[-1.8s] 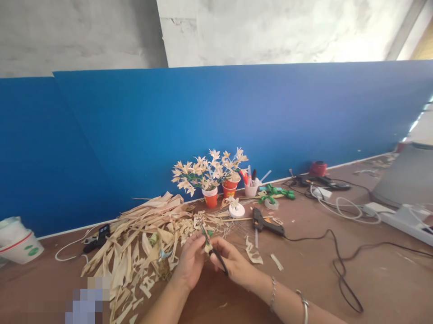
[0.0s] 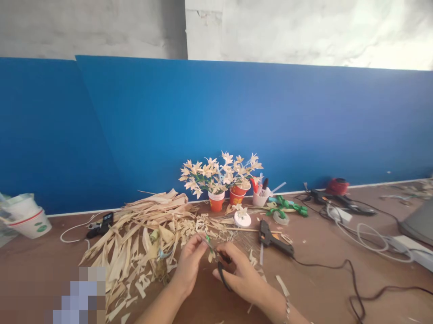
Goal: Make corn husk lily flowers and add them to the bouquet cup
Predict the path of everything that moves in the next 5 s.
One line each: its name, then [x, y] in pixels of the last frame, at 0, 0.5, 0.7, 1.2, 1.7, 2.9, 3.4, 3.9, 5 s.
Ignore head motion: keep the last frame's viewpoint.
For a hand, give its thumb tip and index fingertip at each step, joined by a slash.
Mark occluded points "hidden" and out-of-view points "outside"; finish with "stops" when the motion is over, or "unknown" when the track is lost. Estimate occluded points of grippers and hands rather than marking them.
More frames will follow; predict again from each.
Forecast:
black-handled scissors: [219, 264] [219, 259] [219, 260] [219, 264] [221, 265] [222, 270] [224, 277] stops
corn husk lily flower on a stem: [211, 256] [211, 256] [211, 256] [212, 259] [212, 263] [212, 258] [216, 265] hidden [221, 278]
green floral tape strip: [208, 239] [207, 239] [207, 239] [208, 241] [212, 244] stops
right hand: [217, 272]/[217, 260] [216, 271]/[216, 261] [216, 272]/[216, 261] [216, 273]/[216, 263] [215, 272]/[216, 265] [231, 275]/[223, 262] [223, 261]/[211, 258] [222, 267]/[215, 269] [227, 269]/[218, 266]

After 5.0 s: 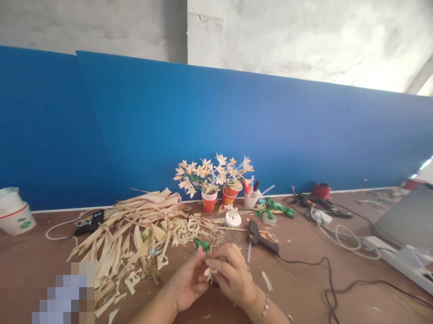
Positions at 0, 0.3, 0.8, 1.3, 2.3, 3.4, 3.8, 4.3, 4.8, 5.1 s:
corn husk lily flower on a stem: [210, 274] [253, 217] [217, 238] [214, 241] [213, 242] [210, 243] [211, 242] [214, 244] stops
left hand: [205, 249]/[212, 257] [201, 242]/[213, 251] [212, 248]/[216, 255] [214, 253]/[212, 261] [213, 255]/[213, 261] [215, 252]/[207, 260] [210, 254]/[207, 260] [210, 252]/[208, 261] [210, 254]/[209, 261] [210, 256]/[211, 262]
right hand: [216, 265]/[208, 262] [247, 218]/[247, 221] [215, 241]/[216, 247] [212, 249]/[213, 252] [211, 247]/[210, 248] [208, 251]/[210, 252] [208, 250]/[211, 256] [208, 249]/[212, 256] [209, 250]/[215, 258] [210, 249]/[217, 257]

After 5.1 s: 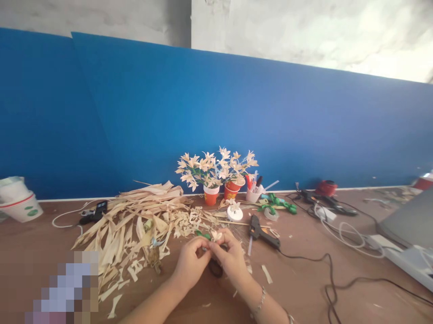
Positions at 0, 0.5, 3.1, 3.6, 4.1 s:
corn husk lily flower on a stem: [216, 236] [224, 225] [236, 208] stops
left hand: [212, 249]/[212, 254] [211, 248]/[211, 240] [170, 220]/[171, 217] unknown
right hand: [211, 242]/[218, 250] [225, 230]/[227, 235] [198, 223]/[196, 226] [199, 223]/[195, 222] [196, 225]/[192, 227]

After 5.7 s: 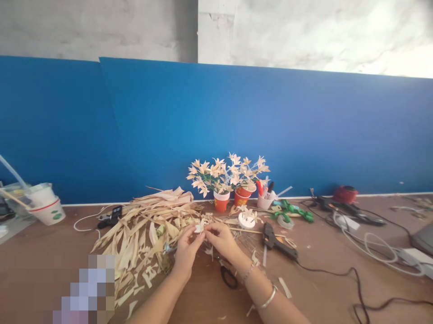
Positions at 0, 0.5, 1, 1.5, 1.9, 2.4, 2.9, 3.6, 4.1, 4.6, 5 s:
thin wire stem: hidden hidden hidden [212, 229] [218, 229] [206, 236] [204, 239] stops
left hand: [204, 233]/[202, 227] [201, 233]/[201, 232] [202, 232]/[199, 232] [203, 232]/[202, 233] [200, 232]/[200, 231] [199, 232]/[200, 231] [201, 234]/[201, 234] [203, 234]/[202, 235] [204, 235]/[203, 239] [205, 235]/[205, 235] [209, 237]/[208, 237]
right hand: [204, 232]/[201, 235] [229, 231]/[223, 234] [239, 246]/[229, 244] [216, 233]/[213, 232] [225, 232]/[220, 232] [209, 241]/[206, 238] [205, 244]/[207, 244] [205, 245]/[207, 244] [205, 240]/[207, 246] [210, 238]/[211, 242] [211, 240]/[212, 245]

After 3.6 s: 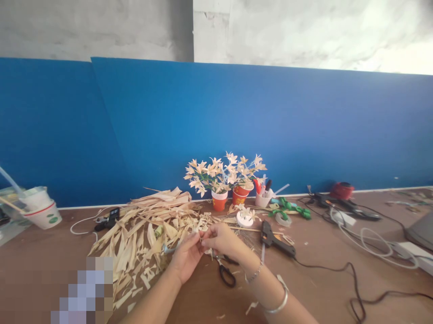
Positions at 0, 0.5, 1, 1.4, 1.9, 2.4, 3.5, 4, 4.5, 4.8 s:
right hand: [204, 244]/[206, 244] [203, 240]/[205, 246] [208, 238]/[209, 241] [209, 240]/[210, 244] [216, 235]/[209, 229] [206, 245]/[204, 248] [206, 242]/[205, 245] stops

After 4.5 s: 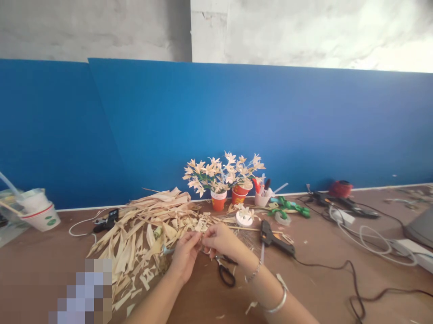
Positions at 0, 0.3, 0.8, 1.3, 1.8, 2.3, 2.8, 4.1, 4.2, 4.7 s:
corn husk petal piece: [201, 231] [200, 231] [200, 232] [200, 230] [200, 230] [198, 230] [198, 231] [195, 225] stops
right hand: [204, 243]/[205, 245] [202, 243]/[204, 244] [203, 245]/[204, 245] [205, 243]/[205, 246] [205, 243]/[206, 247] [204, 243]/[205, 246] [205, 243]/[205, 247] [195, 240]/[198, 244] [193, 239]/[198, 243] [197, 238]/[199, 239]

